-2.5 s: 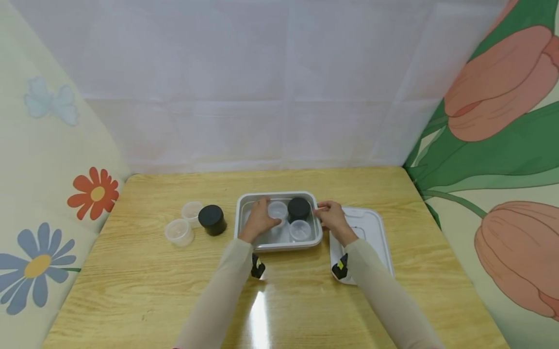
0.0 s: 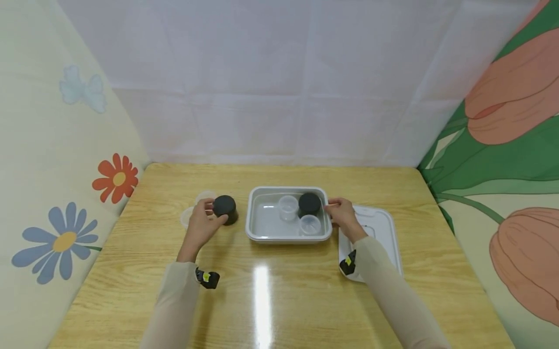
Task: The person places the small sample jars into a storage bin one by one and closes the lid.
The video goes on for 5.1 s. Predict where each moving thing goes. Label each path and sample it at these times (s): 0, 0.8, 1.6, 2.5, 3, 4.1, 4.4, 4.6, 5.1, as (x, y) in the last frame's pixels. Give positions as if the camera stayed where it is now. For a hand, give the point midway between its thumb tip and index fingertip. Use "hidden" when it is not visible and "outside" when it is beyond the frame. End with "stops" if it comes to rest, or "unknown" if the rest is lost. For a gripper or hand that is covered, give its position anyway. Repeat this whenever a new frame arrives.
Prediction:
small clear plastic jar: (187, 218) (187, 218) (193, 219) (193, 219) (193, 219) (192, 210) (194, 206) (197, 205) (205, 202)
left hand: (210, 207) (187, 213) (182, 213) (183, 218) (183, 219) (183, 209) (186, 205) (189, 204) (197, 201)

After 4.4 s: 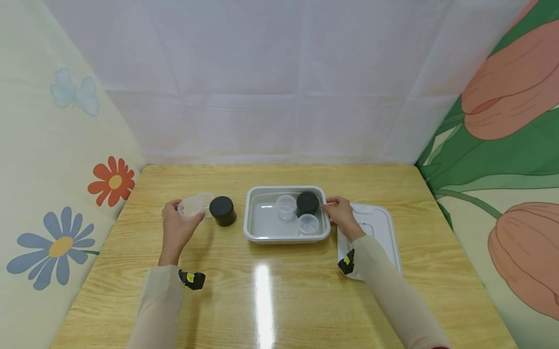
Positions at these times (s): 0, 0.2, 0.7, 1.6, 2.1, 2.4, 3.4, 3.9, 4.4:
small clear plastic jar: (190, 208) (194, 207) (201, 204) (223, 206) (232, 207) (235, 204) (264, 212) (273, 218) (280, 222)
left hand: (183, 207) (186, 206) (194, 202) (215, 205) (224, 206) (228, 203) (255, 210) (265, 217) (271, 221)

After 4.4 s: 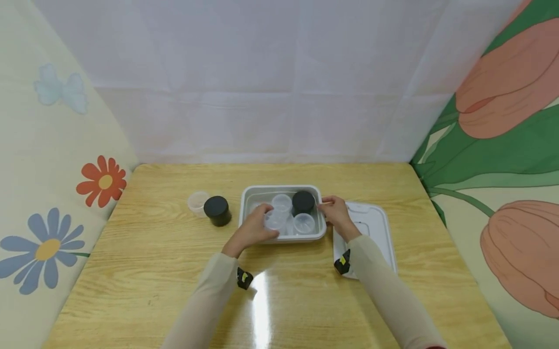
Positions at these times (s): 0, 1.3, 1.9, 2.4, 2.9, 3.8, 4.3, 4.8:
left hand: (267, 221) (273, 221) (274, 222) (273, 221) (268, 216) (250, 209) (231, 210) (209, 217)

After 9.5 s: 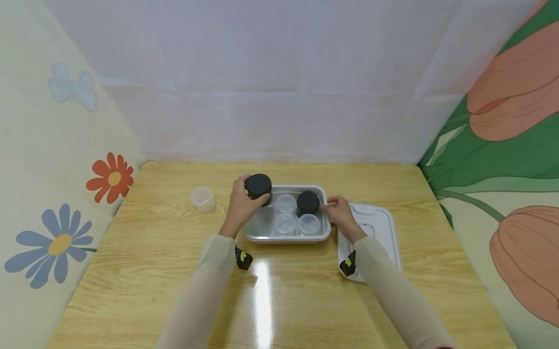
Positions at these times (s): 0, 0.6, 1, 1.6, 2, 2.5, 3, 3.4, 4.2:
small black jar: (259, 188) (258, 192) (260, 195) (264, 205) stops
left hand: (250, 185) (250, 189) (251, 192) (252, 196) (250, 196) (238, 196) (218, 195) (199, 188) (191, 194)

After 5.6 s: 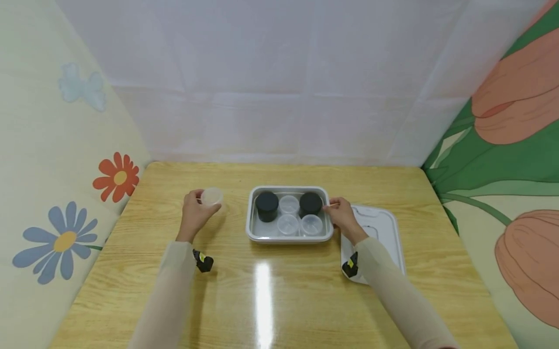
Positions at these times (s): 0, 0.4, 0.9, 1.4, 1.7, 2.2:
small clear plastic jar: (211, 200) (218, 197) (232, 197) (250, 202) (256, 205) (259, 212)
left hand: (202, 199) (208, 197) (223, 197) (238, 201) (244, 205) (249, 212)

